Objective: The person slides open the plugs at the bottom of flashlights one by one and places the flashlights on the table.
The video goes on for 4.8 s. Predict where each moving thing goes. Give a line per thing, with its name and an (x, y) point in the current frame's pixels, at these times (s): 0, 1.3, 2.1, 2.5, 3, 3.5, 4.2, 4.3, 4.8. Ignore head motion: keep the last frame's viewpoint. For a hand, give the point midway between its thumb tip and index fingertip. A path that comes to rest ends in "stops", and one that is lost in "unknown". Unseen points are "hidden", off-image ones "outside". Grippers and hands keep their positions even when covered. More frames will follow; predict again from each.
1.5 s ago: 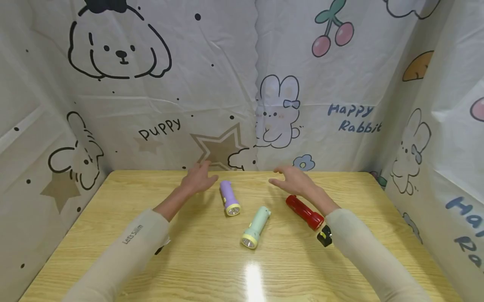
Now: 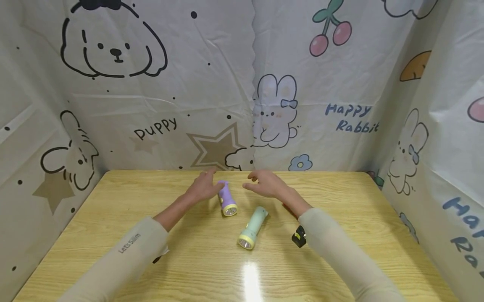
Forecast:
right hand: (241, 180) (233, 184) (225, 189) (224, 189) (223, 190) (222, 191) (220, 193) stops

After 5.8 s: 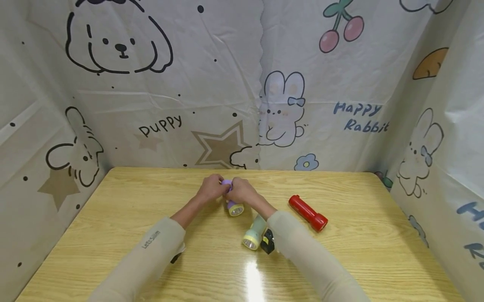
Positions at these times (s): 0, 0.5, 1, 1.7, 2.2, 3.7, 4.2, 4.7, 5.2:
purple flashlight with yellow rim: (232, 197) (233, 193) (231, 181) (231, 175) (235, 172) (241, 168) (245, 169) (247, 172) (247, 173)
left hand: (223, 183) (223, 177) (225, 172) (226, 168) (228, 166) (233, 162) stops
right hand: (226, 192) (226, 187) (229, 178) (230, 174) (234, 171) (238, 168) (241, 168) (242, 171) (243, 172)

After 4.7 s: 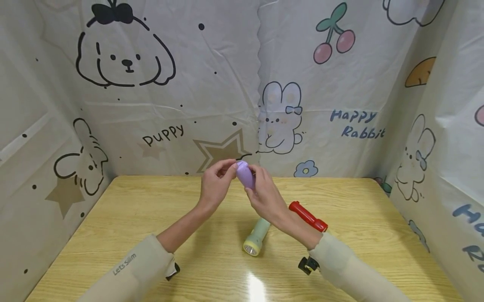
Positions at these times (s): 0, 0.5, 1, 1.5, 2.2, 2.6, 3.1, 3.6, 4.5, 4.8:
left hand: (232, 164) (233, 165) (232, 166) (232, 166) (232, 168) (232, 170) (231, 171) stops

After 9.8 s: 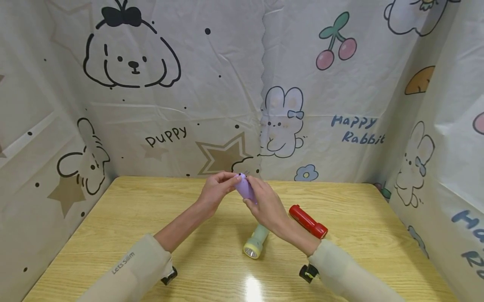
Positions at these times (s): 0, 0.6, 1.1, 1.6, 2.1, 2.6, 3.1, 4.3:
purple flashlight with yellow rim: (247, 190) (244, 191) (244, 196) (242, 201) (241, 204) (240, 207) (239, 210) (234, 213)
left hand: (235, 177) (234, 178) (232, 179) (232, 181) (231, 184) (230, 187) (230, 187) (230, 192)
right hand: (240, 188) (238, 189) (236, 190) (233, 192) (231, 196) (230, 198) (230, 200) (228, 204)

